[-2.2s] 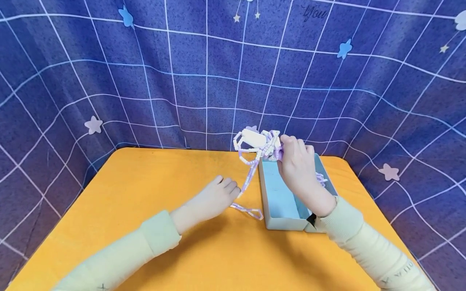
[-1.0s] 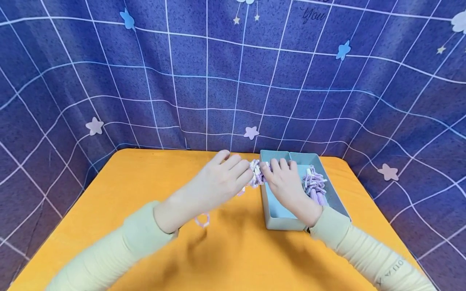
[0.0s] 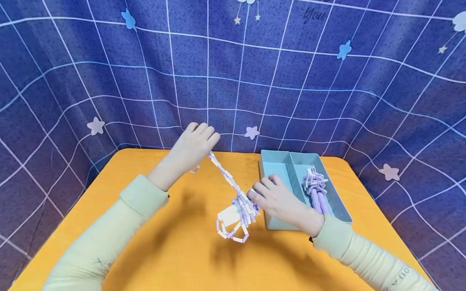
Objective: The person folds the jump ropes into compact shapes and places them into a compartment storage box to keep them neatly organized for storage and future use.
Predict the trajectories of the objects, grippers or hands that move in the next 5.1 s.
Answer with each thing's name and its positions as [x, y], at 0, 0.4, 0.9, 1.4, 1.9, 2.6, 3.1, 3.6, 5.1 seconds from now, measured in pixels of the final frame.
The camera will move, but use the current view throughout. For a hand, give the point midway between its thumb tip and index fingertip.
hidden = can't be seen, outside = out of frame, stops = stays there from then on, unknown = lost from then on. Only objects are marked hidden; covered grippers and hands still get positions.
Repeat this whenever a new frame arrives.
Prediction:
purple and white beaded jump rope: [245, 209] [252, 207] [261, 187] [265, 164] [270, 152] [274, 157] [263, 174] [255, 196] [267, 173]
left hand: [207, 139] [202, 142] [207, 158] [223, 174] [234, 190] [246, 206] [245, 185] [239, 171] [235, 176]
right hand: [249, 194] [257, 191] [265, 175] [268, 162] [279, 153] [283, 154] [271, 167] [261, 184] [267, 172]

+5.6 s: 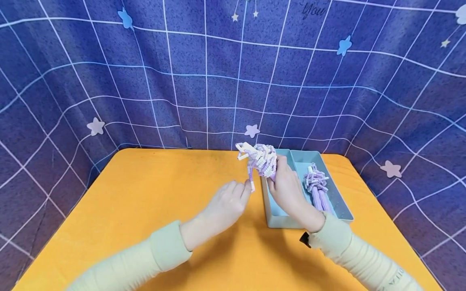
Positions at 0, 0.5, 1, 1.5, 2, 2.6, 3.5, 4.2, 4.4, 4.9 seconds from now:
purple and white beaded jump rope: [264, 160] [259, 161] [258, 157] [256, 152] [252, 150] [251, 150] [253, 151] [254, 153] [253, 156] [255, 158]
left hand: [244, 184] [250, 178] [247, 166] [245, 157] [244, 161] [248, 161] [242, 160] [245, 169] stops
right hand: [266, 165] [263, 166] [263, 161] [262, 157] [259, 158] [257, 156] [260, 155] [262, 159] [260, 161] [258, 166]

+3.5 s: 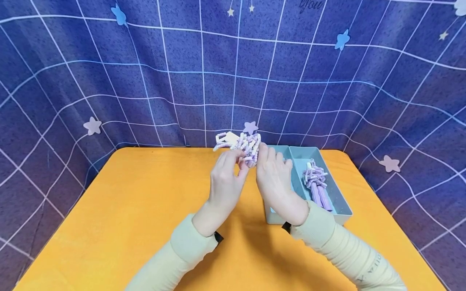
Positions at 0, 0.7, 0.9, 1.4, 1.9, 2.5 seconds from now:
purple and white beaded jump rope: [250, 148] [251, 151] [251, 153] [253, 155] [269, 156] hidden
left hand: [239, 157] [243, 166] [242, 167] [241, 169] [235, 174] unknown
right hand: [258, 152] [260, 156] [258, 158] [256, 164] [273, 165] unknown

